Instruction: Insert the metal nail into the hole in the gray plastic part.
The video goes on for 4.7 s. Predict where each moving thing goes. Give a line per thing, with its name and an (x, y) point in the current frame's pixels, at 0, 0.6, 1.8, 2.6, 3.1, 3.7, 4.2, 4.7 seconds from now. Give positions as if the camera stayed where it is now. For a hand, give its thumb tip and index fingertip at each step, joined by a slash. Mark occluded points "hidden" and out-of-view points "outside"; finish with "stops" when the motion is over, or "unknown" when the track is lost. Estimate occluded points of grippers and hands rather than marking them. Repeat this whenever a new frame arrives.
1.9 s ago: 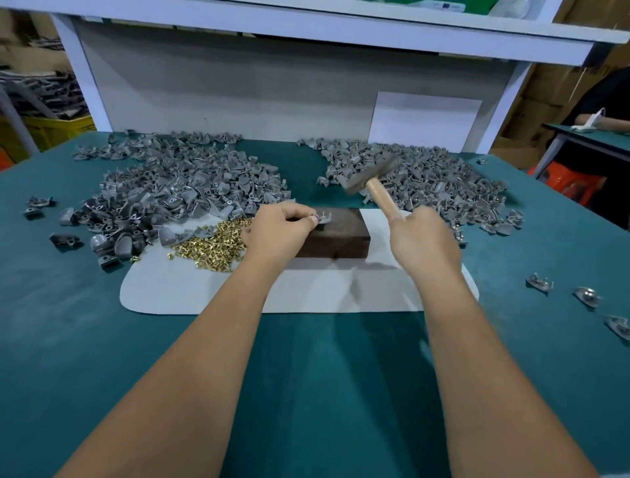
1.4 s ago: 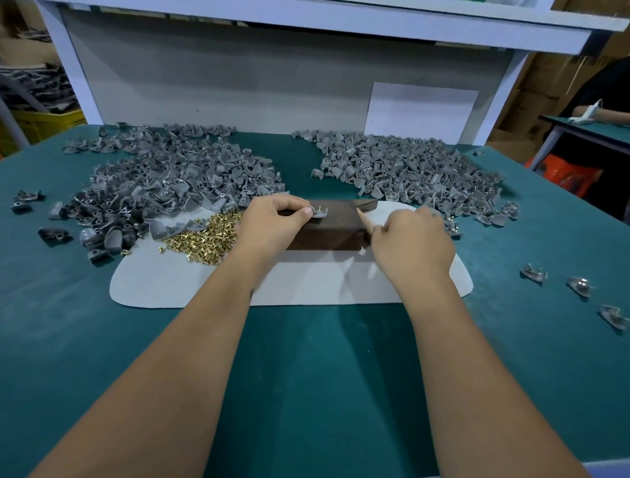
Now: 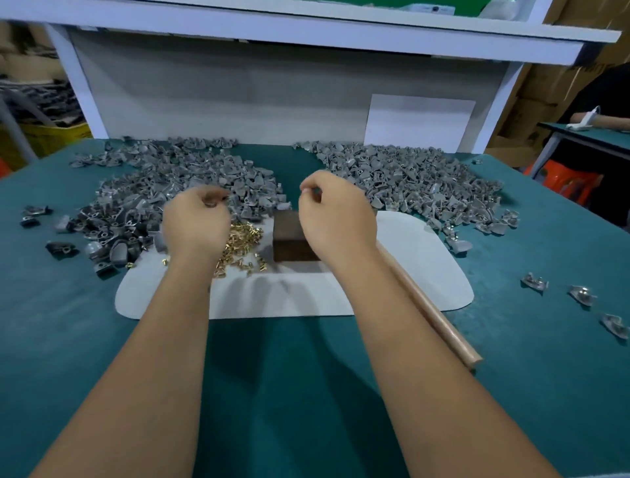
small gray plastic part: hidden hidden (265, 192) (310, 219) (313, 222) (310, 219) stops
left hand: (214, 205)/(226, 189) (212, 220)/(224, 199) (266, 200)/(264, 178) (315, 220)/(310, 210) (317, 232)/(314, 219) (312, 231)/(312, 216) (314, 232)/(314, 216) (316, 226)/(316, 209)
right hand: (310, 188)/(299, 185) (256, 255)/(250, 250) (261, 248)/(245, 241) (331, 207)/(323, 204) (322, 216)/(320, 200) (318, 218)/(321, 194) (318, 217)/(322, 195) (318, 214)/(318, 203)

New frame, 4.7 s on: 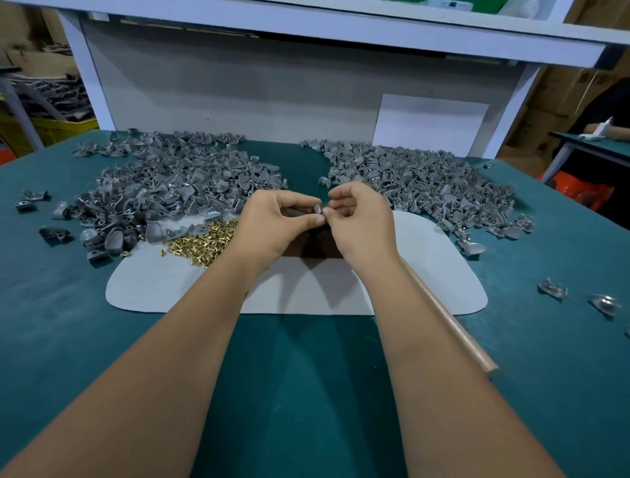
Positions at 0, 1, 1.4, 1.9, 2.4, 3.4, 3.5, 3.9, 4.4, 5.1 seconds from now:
small gray plastic part: (319, 210) (314, 196) (316, 195) (317, 197) (320, 200) (325, 201) (326, 201) (316, 197) (316, 196) (319, 212)
left hand: (324, 220)/(324, 202) (313, 202)/(316, 194) (313, 199)/(314, 194) (315, 203)/(316, 195) (318, 211)/(320, 203) (323, 211)/(321, 195) (324, 213)/(323, 196) (318, 208)/(319, 204) (316, 208)/(312, 192) (314, 207)/(314, 200)
right hand: (326, 208)/(327, 196) (321, 197)/(315, 197) (326, 195)/(321, 195) (323, 198)/(317, 201) (324, 204)/(322, 211) (330, 206)/(326, 209) (331, 206)/(327, 209) (329, 199)/(320, 203) (327, 201)/(322, 192) (328, 207)/(321, 199)

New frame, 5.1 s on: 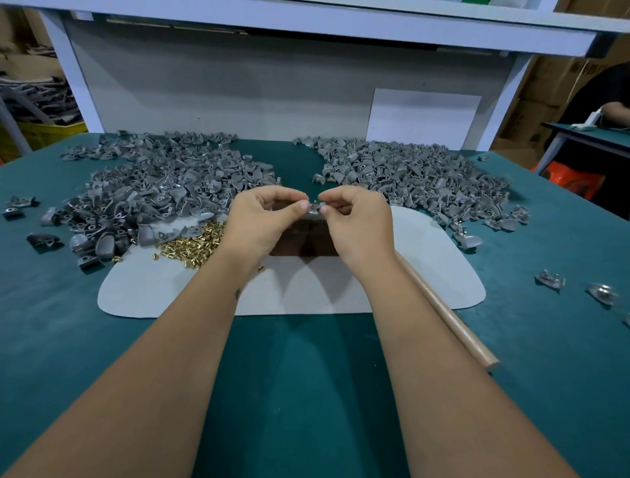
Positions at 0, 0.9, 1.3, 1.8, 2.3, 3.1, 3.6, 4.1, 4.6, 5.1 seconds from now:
left hand: (308, 205)/(309, 198) (297, 204)/(306, 195) (292, 210)/(299, 176) (305, 210)/(310, 202) (306, 211)/(307, 204) (312, 211)/(315, 208) (310, 214)/(314, 210) (311, 210)/(314, 208) (308, 206)/(311, 207) (313, 210)/(316, 207)
right hand: (323, 205)/(316, 196) (345, 214)/(323, 202) (318, 207)/(316, 205) (333, 206)/(317, 201) (337, 203)/(319, 198) (322, 209)/(316, 212) (322, 213)/(318, 216) (330, 203)/(318, 206) (342, 193)/(325, 193) (322, 207)/(316, 212)

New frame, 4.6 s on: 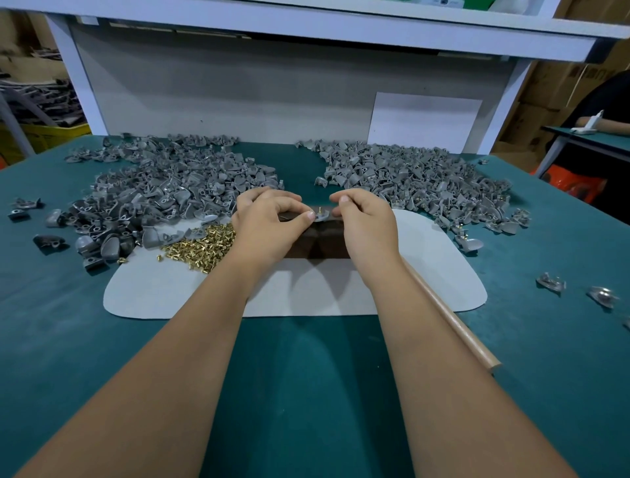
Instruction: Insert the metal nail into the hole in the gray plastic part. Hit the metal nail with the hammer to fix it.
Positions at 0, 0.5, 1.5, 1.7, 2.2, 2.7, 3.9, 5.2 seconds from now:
hammer with wooden handle: (424, 287) (424, 287) (424, 287) (416, 277) (429, 252) (442, 227) (438, 208) (433, 234)
right hand: (344, 196)/(327, 196) (325, 210)/(319, 214) (406, 219)/(410, 239) (381, 256)/(403, 265) (398, 248)/(398, 251) (397, 218)/(390, 184) (396, 203)/(379, 158) (394, 209)/(376, 170)

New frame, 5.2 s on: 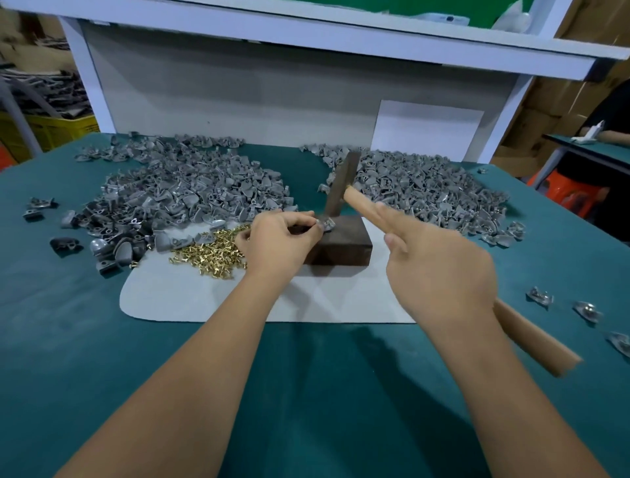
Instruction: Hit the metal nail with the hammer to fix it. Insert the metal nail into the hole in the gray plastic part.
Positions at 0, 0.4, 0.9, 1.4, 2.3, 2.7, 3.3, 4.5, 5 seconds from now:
hammer with wooden handle: (430, 256) (428, 228) (411, 270) (413, 273) (419, 285) (421, 291) stops
small gray plastic part: (327, 225) (326, 225) (329, 211) (335, 208) (318, 226) (319, 225) (326, 226) (322, 224) (321, 219)
small brass nail: (328, 222) (327, 222) (327, 207) (333, 203) hidden hidden (326, 225) hidden hidden
left hand: (319, 218)/(318, 219) (319, 219)/(317, 221) (321, 210)/(326, 211) (326, 207)/(333, 213) (318, 225)/(320, 217) (317, 225)/(321, 224) (320, 225)/(320, 227) (317, 223)/(323, 217) (314, 216)/(320, 210)
right hand: (395, 226)/(380, 188) (400, 197)/(391, 159) (390, 253)/(389, 251) (387, 250)/(389, 257) (323, 219)/(321, 222) (326, 222)/(323, 226) (341, 216)/(329, 215) (330, 223)/(328, 221) (332, 216)/(329, 216)

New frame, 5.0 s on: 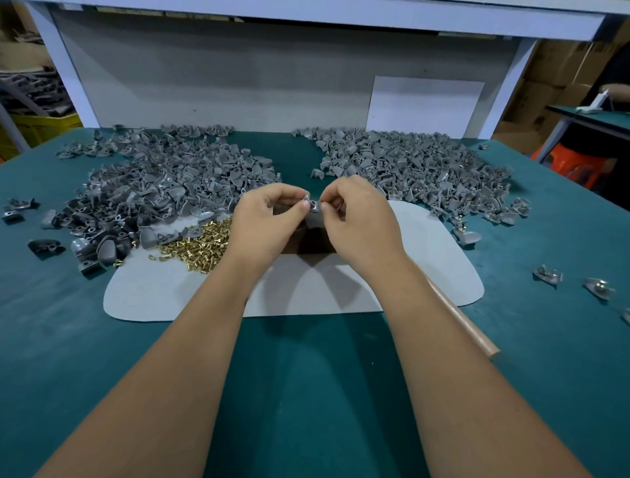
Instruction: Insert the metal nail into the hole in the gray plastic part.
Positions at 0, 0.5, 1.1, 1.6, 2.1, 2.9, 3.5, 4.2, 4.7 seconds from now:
small gray plastic part: (313, 205) (307, 200) (318, 204) (317, 205) (316, 216) stops
left hand: (306, 202)/(311, 196) (304, 198)/(309, 192) (314, 203)/(319, 189) (314, 206)/(316, 197) (308, 212)/(312, 205) (307, 214)/(312, 208) (311, 214)/(317, 208) stops
right hand: (325, 202)/(321, 201) (318, 203)/(312, 201) (327, 201)/(321, 199) (326, 202)/(321, 202) (321, 209)/(318, 213) (316, 209)/(315, 214) (322, 208)/(317, 211) stops

